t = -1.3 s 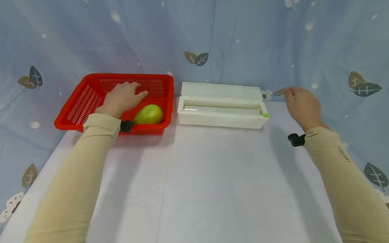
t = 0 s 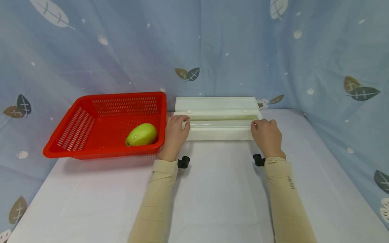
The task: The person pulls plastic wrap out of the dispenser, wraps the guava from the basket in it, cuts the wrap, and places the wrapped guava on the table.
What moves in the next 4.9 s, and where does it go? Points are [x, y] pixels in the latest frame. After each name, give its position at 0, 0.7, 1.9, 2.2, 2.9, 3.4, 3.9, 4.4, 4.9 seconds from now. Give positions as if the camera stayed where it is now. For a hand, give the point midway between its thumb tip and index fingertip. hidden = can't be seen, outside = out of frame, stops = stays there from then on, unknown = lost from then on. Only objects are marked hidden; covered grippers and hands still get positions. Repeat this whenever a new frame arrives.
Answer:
right hand: [253, 125] [252, 126] [252, 126] [252, 125] [252, 122] [252, 122] [254, 120] [256, 119] [257, 117]

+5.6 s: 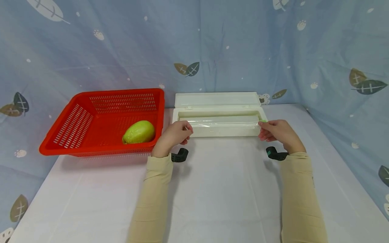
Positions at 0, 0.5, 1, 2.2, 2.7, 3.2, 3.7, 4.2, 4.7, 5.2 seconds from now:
clear plastic wrap: [224, 124] [224, 127] [222, 128] [223, 120] [223, 118] [224, 118] [223, 117] [224, 116] stops
left hand: [190, 133] [191, 137] [194, 136] [193, 119] [192, 116] [192, 117] [192, 116] stops
right hand: [260, 128] [259, 130] [255, 128] [258, 120] [259, 117] [259, 116] [259, 115] [260, 114] [260, 113] [262, 109]

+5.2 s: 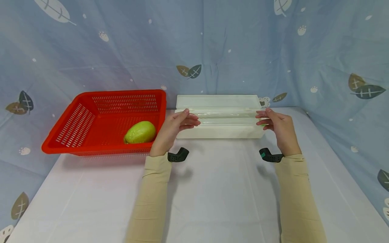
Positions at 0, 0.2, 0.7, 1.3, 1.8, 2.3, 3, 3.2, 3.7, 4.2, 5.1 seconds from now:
right hand: [263, 112] [263, 110] [264, 110] [265, 109] [266, 109] [270, 111] [275, 112] [275, 112] [274, 110] [276, 108] [280, 107]

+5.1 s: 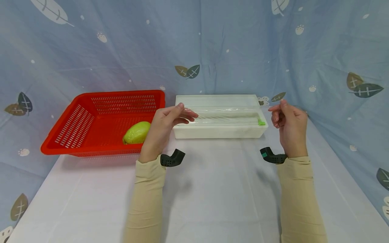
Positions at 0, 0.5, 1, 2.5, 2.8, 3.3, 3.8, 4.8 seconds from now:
left hand: [188, 109] [186, 108] [187, 105] [183, 107] [183, 108] [183, 109] [181, 110] [180, 113]
right hand: [277, 106] [279, 105] [281, 104] [287, 104] [289, 104] [293, 104] [297, 103] [305, 106]

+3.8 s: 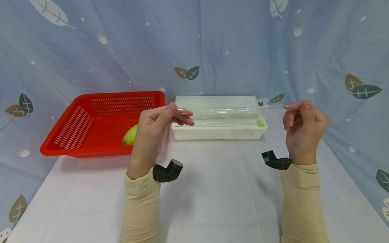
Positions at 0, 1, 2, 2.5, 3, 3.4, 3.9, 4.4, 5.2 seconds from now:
clear plastic wrap: [232, 113] [232, 115] [233, 116] [233, 117] [234, 120] [235, 122] [234, 122] [233, 134] [230, 157]
left hand: [180, 111] [179, 113] [175, 113] [174, 115] [171, 120] [169, 121] [168, 120] [169, 129] [185, 179]
right hand: [296, 104] [303, 106] [306, 110] [310, 111] [316, 114] [318, 117] [315, 118] [313, 129] [290, 178]

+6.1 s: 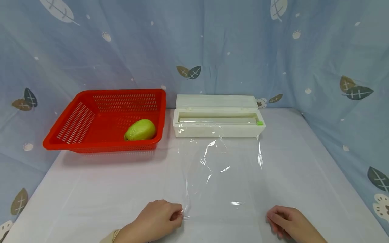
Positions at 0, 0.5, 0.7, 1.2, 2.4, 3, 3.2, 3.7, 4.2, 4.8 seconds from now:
left hand: [175, 222] [171, 233] [170, 236] [171, 234] [164, 198] [151, 142] [143, 131] [138, 114] [138, 117] [142, 125]
right hand: [269, 221] [269, 229] [270, 230] [270, 228] [271, 227] [271, 225] stops

